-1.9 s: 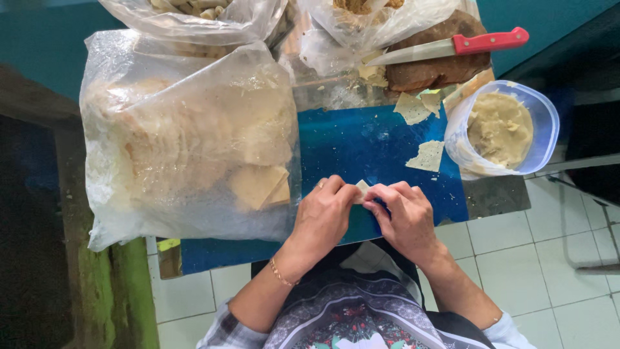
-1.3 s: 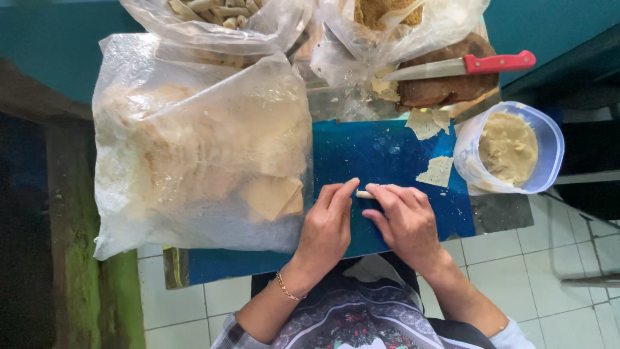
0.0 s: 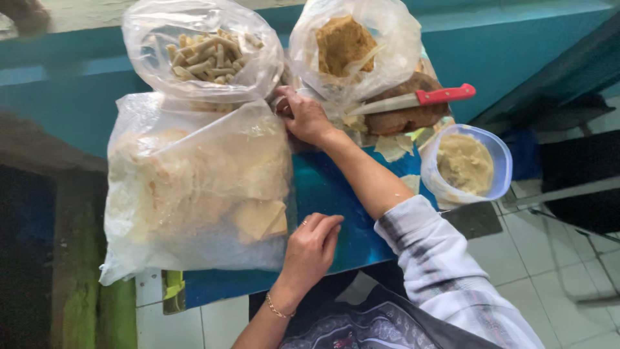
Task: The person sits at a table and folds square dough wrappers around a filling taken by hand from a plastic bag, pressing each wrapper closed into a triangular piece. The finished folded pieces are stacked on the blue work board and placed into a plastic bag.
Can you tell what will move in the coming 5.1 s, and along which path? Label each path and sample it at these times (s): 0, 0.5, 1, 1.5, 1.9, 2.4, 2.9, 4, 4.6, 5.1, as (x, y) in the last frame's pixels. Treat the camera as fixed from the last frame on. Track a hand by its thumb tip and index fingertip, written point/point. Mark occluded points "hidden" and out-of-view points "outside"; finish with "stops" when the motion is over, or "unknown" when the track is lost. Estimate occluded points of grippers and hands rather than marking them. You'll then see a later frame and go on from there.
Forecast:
torn angular dough wrapper piece: (411, 182) (411, 182) (411, 182) (411, 182) (411, 182) (411, 182) (405, 188) (389, 221) (352, 230) (351, 226)
speckled dough wrapper piece: (390, 148) (390, 148) (390, 148) (390, 148) (390, 148) (378, 144) (374, 161) (354, 203) stops
left hand: (337, 227)/(340, 220) (339, 248)/(346, 233) (243, 281)/(235, 276) (308, 272)/(308, 263) (356, 234)/(358, 223) (350, 226)/(350, 223) (353, 158)/(355, 150) (337, 197)/(354, 165) (354, 231)/(358, 211) (349, 218)/(348, 193)
right hand: (282, 116)/(278, 89) (297, 128)/(290, 100) (355, 11)/outside (422, 175)/(422, 151) (381, 180)/(384, 159) (384, 149)/(378, 133) (407, 201)/(409, 180) (395, 208)/(392, 188) (374, 227)/(377, 201) (366, 218)/(373, 189)

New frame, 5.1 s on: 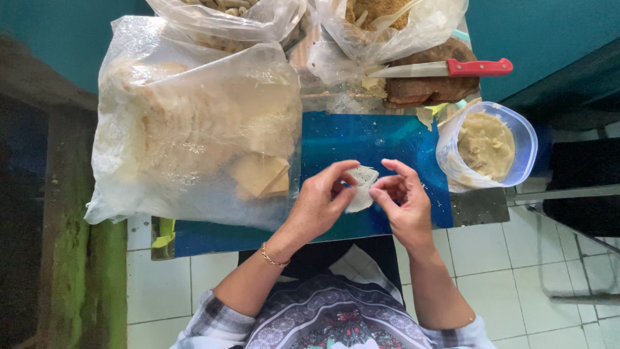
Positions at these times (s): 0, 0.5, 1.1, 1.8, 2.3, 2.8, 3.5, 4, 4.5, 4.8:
torn angular dough wrapper piece: (358, 198) (356, 191) (355, 191) (353, 187) (354, 193) (354, 189) (360, 188) (371, 189) (369, 188) (364, 186)
left hand: (354, 190)/(357, 163) (339, 198)/(342, 185) (340, 202)/(339, 193) (337, 204)/(340, 192) (334, 198)/(335, 191) (339, 197)/(338, 190) (344, 204)/(350, 192) (354, 187)/(348, 186) (349, 196)/(351, 189) (345, 203)/(355, 191)
right hand: (371, 192)/(384, 163) (369, 189)/(381, 169) (369, 188)/(379, 173) (366, 181)/(374, 162) (366, 186)/(369, 164) (363, 190)/(373, 168) (376, 189)/(389, 164) (468, 185)/(477, 166) (452, 189)/(447, 175) (385, 186)/(363, 168)

